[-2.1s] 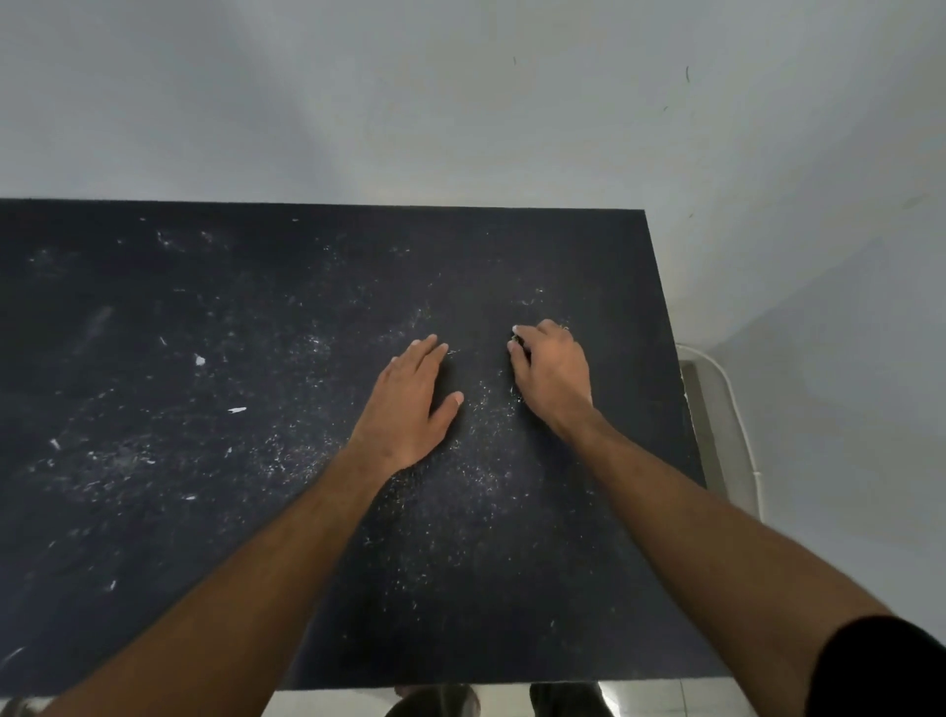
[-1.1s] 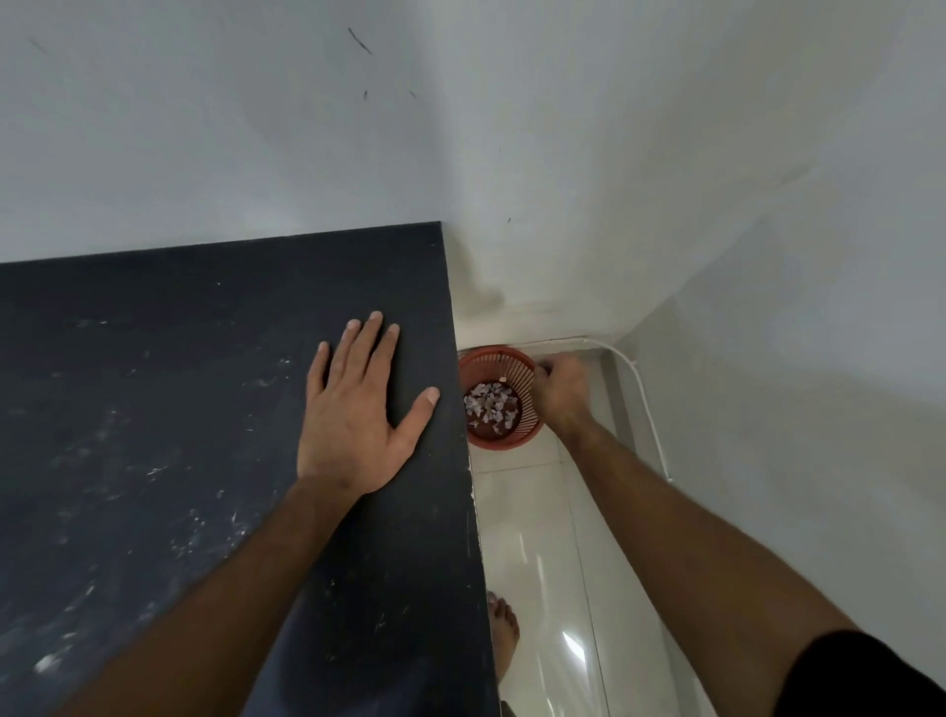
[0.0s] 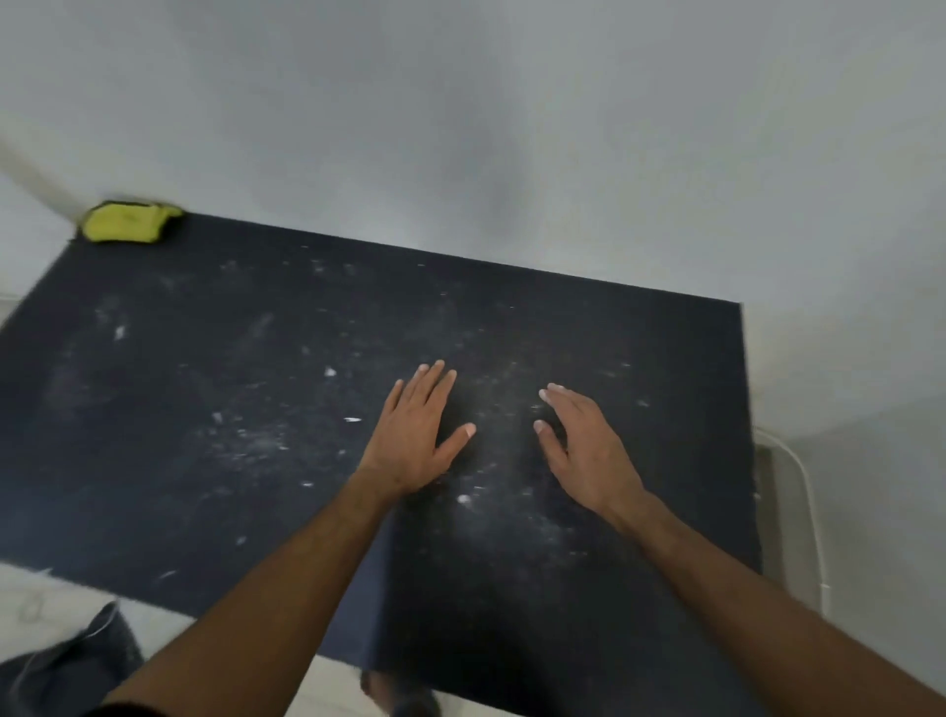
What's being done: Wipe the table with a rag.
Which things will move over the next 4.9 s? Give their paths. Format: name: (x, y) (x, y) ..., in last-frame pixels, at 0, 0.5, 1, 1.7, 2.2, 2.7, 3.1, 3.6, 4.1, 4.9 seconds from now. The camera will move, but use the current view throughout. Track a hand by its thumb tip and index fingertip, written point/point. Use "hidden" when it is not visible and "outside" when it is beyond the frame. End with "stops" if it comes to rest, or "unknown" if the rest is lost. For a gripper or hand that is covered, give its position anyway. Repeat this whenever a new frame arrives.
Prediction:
yellow rag with dark trim: (129, 222) (129, 222) (129, 222) (85, 239) (119, 226) (53, 380) outside outside (3, 482) (242, 462)
left hand: (469, 422)/(448, 369) (174, 393)/(178, 351) (77, 312)/(85, 297) (26, 299)/(42, 282) outside outside/(22, 301) (41, 320)/(63, 309) (50, 342)/(62, 313) (49, 354)/(53, 322) (47, 353)/(50, 322)
right hand: (543, 422)/(547, 392) (308, 376)/(321, 347) (178, 282)/(188, 274) (71, 242)/(82, 236) (103, 221)/(115, 202) (43, 390)/(33, 373) outside outside outside (212, 490)/(234, 463)

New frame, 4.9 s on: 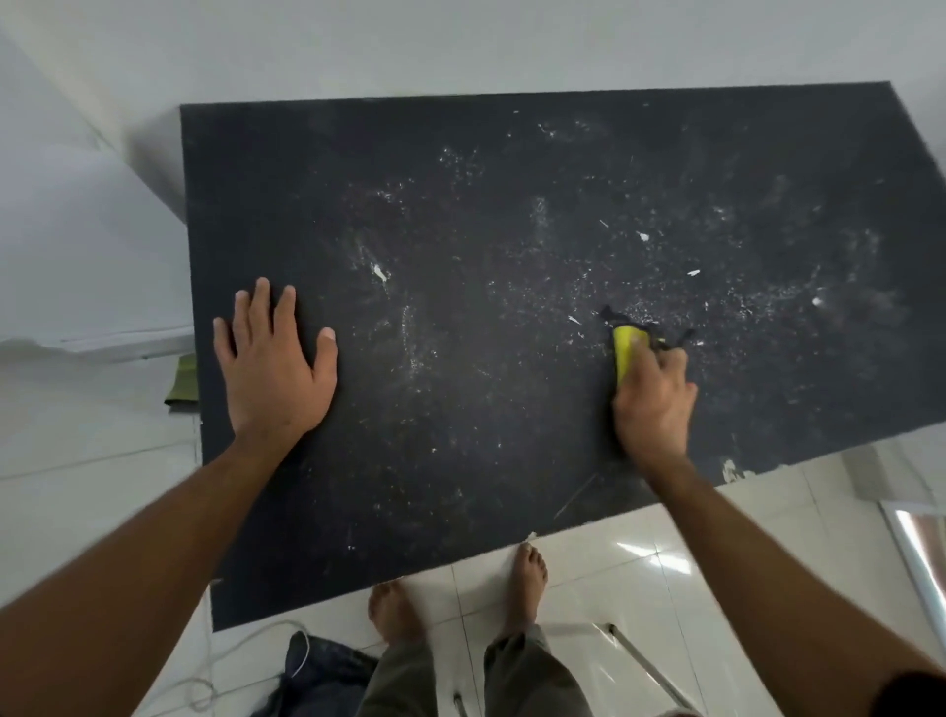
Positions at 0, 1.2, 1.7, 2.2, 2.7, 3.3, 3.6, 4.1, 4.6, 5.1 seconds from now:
yellow rag with dark trim: (636, 350) (474, 249) (427, 165) (391, 108) (383, 85) (395, 89) (223, 134) (401, 105) (504, 206) (470, 295)
left hand: (319, 329)/(279, 291) (266, 286)/(261, 260) (258, 281)/(240, 247) (260, 281)/(239, 249) (262, 282)/(240, 249) (266, 286)/(241, 252) (265, 284)/(240, 251) (264, 281)/(240, 247) (263, 276)/(249, 250) (273, 282)/(258, 253)
right hand: (642, 382)/(639, 351) (500, 279)/(498, 255) (446, 199)/(447, 177) (414, 146)/(418, 122) (410, 113)/(412, 106) (420, 108)/(425, 105) (242, 149)/(239, 142) (408, 126)/(415, 115) (503, 215)/(519, 207) (472, 306)/(489, 283)

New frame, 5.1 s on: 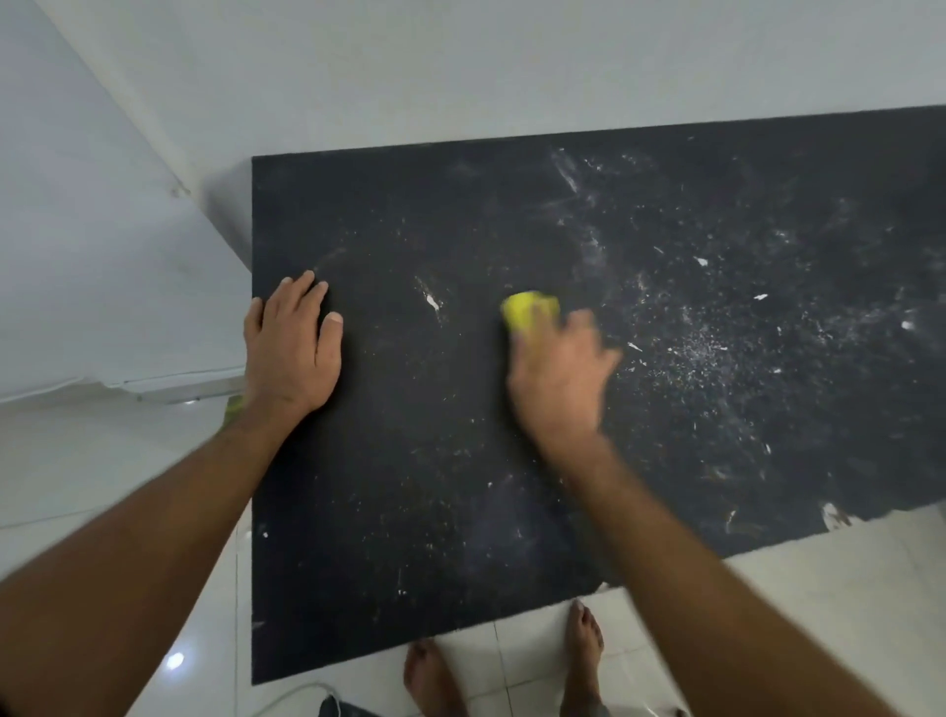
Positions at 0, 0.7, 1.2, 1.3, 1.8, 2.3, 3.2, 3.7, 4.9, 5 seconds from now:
yellow rag with dark trim: (531, 315) (509, 471) (702, 443) (850, 410) (923, 389) outside outside (939, 351) (752, 253) (622, 301)
left hand: (329, 311)/(315, 284) (513, 345)/(505, 310) (611, 339)/(588, 302) (614, 339)/(589, 300) (607, 335)/(587, 300) (592, 328)/(573, 295) (636, 366)/(618, 322) (636, 359)/(608, 321) (580, 295)/(552, 276) (571, 292)/(544, 273)
right hand: (529, 329)/(546, 306) (518, 497)/(516, 467) (710, 462)/(706, 434) (852, 424)/(853, 408) (930, 396)/(928, 388) outside outside (941, 362)/(941, 352) (758, 272)/(747, 245) (633, 323)/(615, 301)

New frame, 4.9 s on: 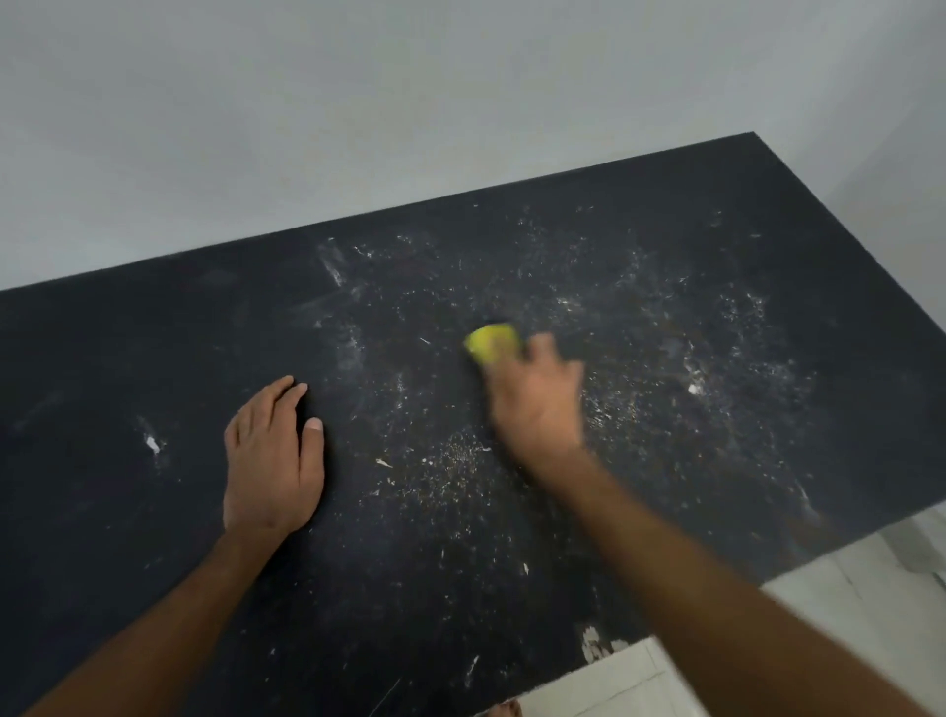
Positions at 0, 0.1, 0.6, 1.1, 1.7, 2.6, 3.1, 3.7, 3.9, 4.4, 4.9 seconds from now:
yellow rag with dark trim: (495, 346) (356, 418) (319, 390) (291, 309) (244, 270) (410, 235) (524, 256) (610, 388) (789, 297) (877, 345) (935, 382)
left hand: (307, 418)/(297, 392) (296, 417)/(287, 390) (269, 390)/(271, 367) (236, 309)/(239, 288) (231, 313)/(233, 293) (245, 315)/(245, 304) (405, 321)/(406, 305) (561, 336)/(540, 303) (565, 338)/(542, 303) (687, 369)/(679, 340) (694, 370)/(679, 342)
right hand: (502, 366)/(490, 336) (368, 442)/(351, 418) (330, 410)/(313, 390) (302, 326)/(290, 307) (247, 286)/(238, 273) (414, 249)/(419, 230) (526, 274)/(524, 254) (618, 408)/(608, 393) (801, 303)/(794, 295) (887, 351)/(884, 341) outside/(941, 379)

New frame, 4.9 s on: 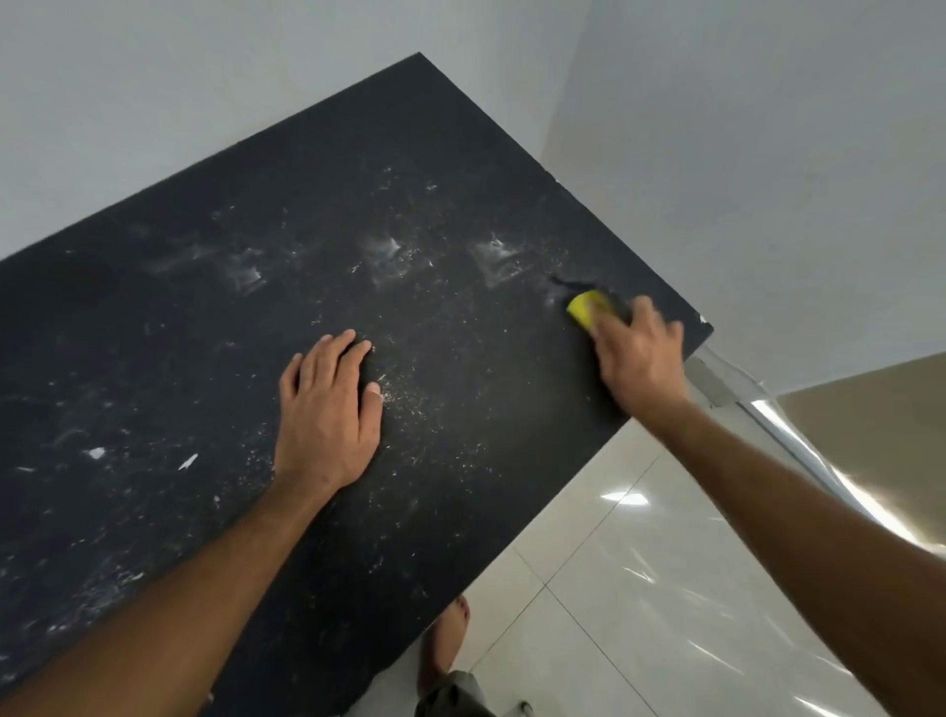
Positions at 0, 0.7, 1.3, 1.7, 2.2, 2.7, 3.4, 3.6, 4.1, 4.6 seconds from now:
yellow rag with dark trim: (597, 310) (504, 409) (581, 232) (460, 251) (450, 217) (348, 267) (579, 342) (615, 214) (654, 292) (397, 270)
left hand: (368, 382)/(358, 348) (369, 383)/(357, 349) (367, 382)/(360, 349) (350, 338)/(342, 312) (336, 320)/(326, 294) (307, 309)/(309, 312) (465, 347)/(459, 325) (470, 341)/(460, 320) (470, 340)/(460, 318) (266, 330)/(261, 313)
right hand: (608, 317)/(606, 303) (512, 423)/(499, 390) (588, 244)/(582, 225) (472, 267)/(456, 250) (463, 228)/(451, 209) (365, 281)/(352, 267) (597, 352)/(592, 319) (625, 215)/(625, 196) (665, 298)/(665, 274) (411, 288)/(390, 260)

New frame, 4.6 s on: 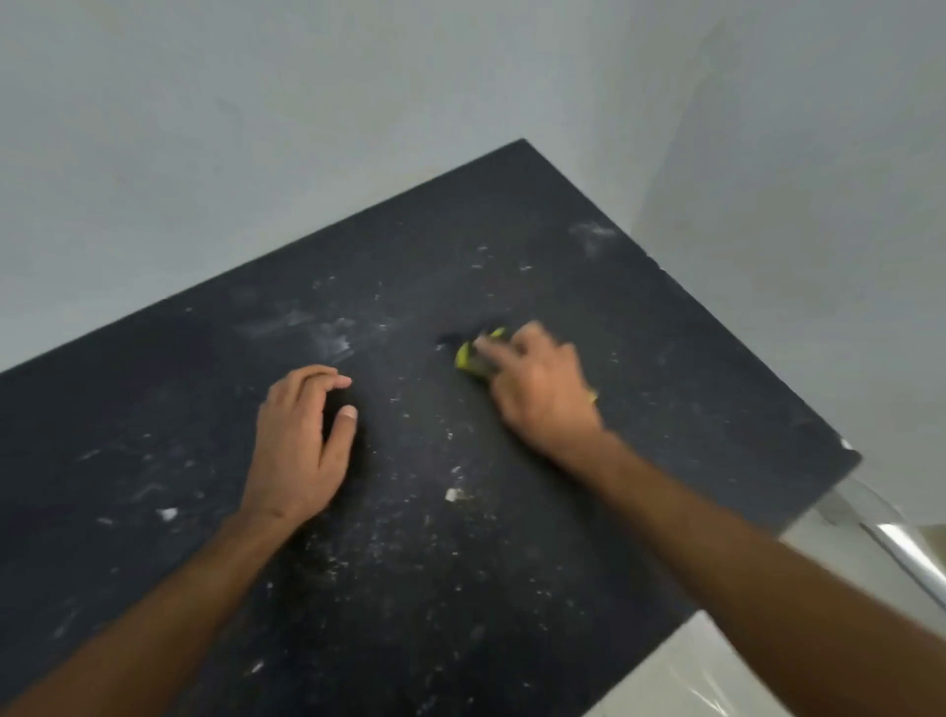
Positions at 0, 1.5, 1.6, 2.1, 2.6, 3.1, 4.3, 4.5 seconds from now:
yellow rag with dark trim: (485, 355) (215, 289) (132, 354) (430, 187) (568, 239) (697, 275) (447, 167) (498, 152)
left hand: (347, 408)/(344, 387) (202, 402)/(209, 395) (198, 404)/(205, 405) (210, 403)/(215, 396) (274, 384)/(280, 376) (429, 308)/(411, 285) (419, 304)/(398, 275) (420, 306)/(396, 274)
right hand: (497, 376)/(478, 344) (226, 299)/(207, 283) (132, 356)/(121, 342) (425, 193)/(438, 181) (569, 248)/(576, 226) (710, 292)/(720, 267) (447, 176)/(446, 170) (511, 160)/(513, 151)

